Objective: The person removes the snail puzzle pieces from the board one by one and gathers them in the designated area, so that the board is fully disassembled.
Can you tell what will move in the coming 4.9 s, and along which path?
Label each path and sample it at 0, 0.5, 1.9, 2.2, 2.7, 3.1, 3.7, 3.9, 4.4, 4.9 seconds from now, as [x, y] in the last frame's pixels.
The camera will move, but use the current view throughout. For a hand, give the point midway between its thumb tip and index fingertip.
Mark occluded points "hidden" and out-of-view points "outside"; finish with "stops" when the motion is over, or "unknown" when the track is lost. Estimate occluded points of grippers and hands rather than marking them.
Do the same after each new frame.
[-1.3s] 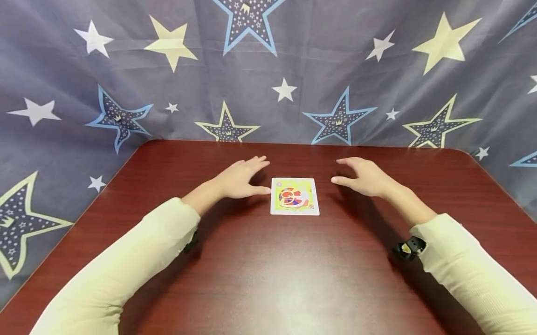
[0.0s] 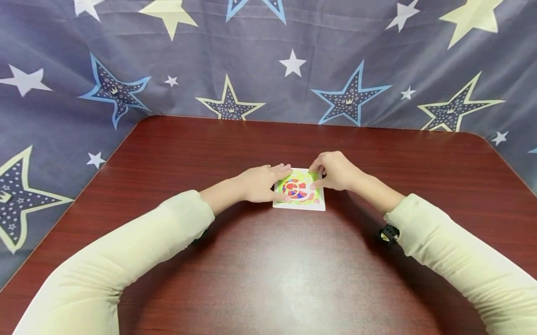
white square snail puzzle board: [299, 189] [299, 197] stops
left hand: [287, 183] [288, 195] [290, 198] unknown
right hand: [305, 180] [306, 186] stops

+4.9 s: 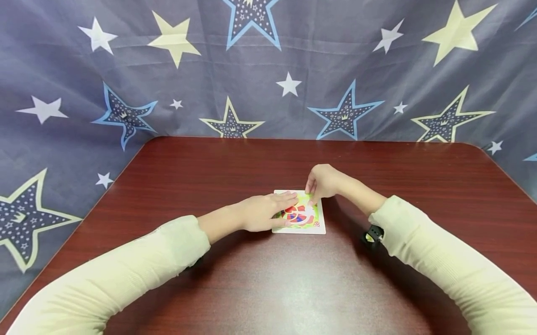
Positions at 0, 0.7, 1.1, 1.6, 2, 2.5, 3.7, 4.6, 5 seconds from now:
yellow-green corner puzzle piece: [311, 199] [311, 199] [311, 199] [311, 199] [310, 199] [310, 198] [309, 197] [310, 196] [321, 194]
right hand: [304, 200] [302, 200] [303, 201] [303, 201] [303, 201] [303, 201] [304, 199] [302, 192] [316, 189]

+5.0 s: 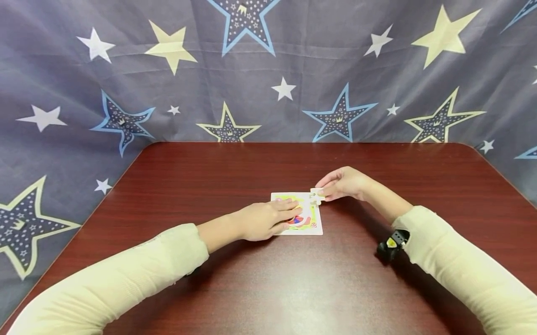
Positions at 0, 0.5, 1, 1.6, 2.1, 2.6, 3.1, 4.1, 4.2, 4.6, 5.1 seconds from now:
yellow-green corner puzzle piece: [317, 195] [347, 192] [370, 187] [371, 188] [373, 188] stops
right hand: [312, 191] [340, 186] [361, 184] [363, 184] [367, 184] [364, 181] [327, 184] [297, 203] stops

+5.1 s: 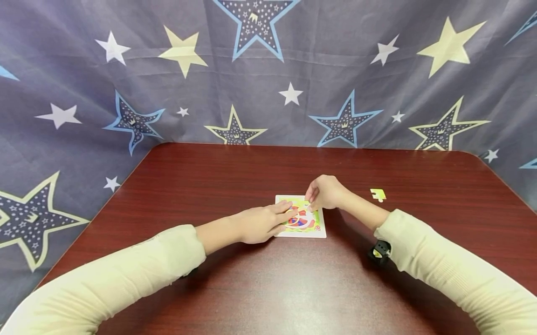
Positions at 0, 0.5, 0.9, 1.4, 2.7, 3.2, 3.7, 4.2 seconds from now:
yellow-green edge puzzle piece with two tabs: [300, 203] [299, 201] [300, 200] [313, 194] [352, 190] [355, 190] stops
right hand: [302, 206] [297, 199] [293, 196] [309, 190] [349, 188] stops

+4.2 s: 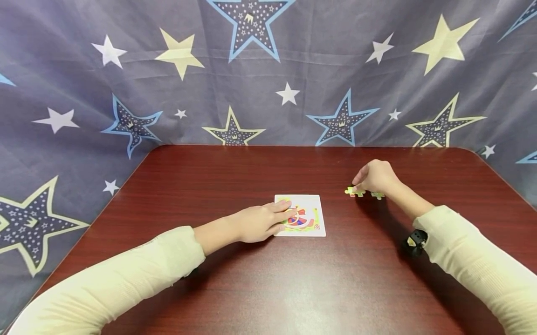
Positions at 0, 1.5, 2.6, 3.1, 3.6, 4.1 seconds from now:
right hand: [346, 187] [294, 208] [282, 201] stops

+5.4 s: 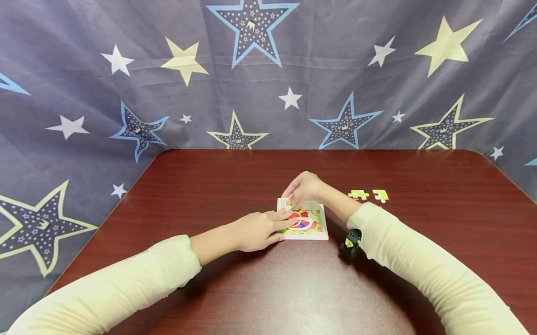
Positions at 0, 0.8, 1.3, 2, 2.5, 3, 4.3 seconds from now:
pale yellow corner puzzle piece: [286, 202] [301, 196] [324, 192] [336, 193] [339, 195] [339, 196] hidden
right hand: [283, 201] [294, 192] [316, 188] [328, 189] [330, 192] [330, 191] [308, 217]

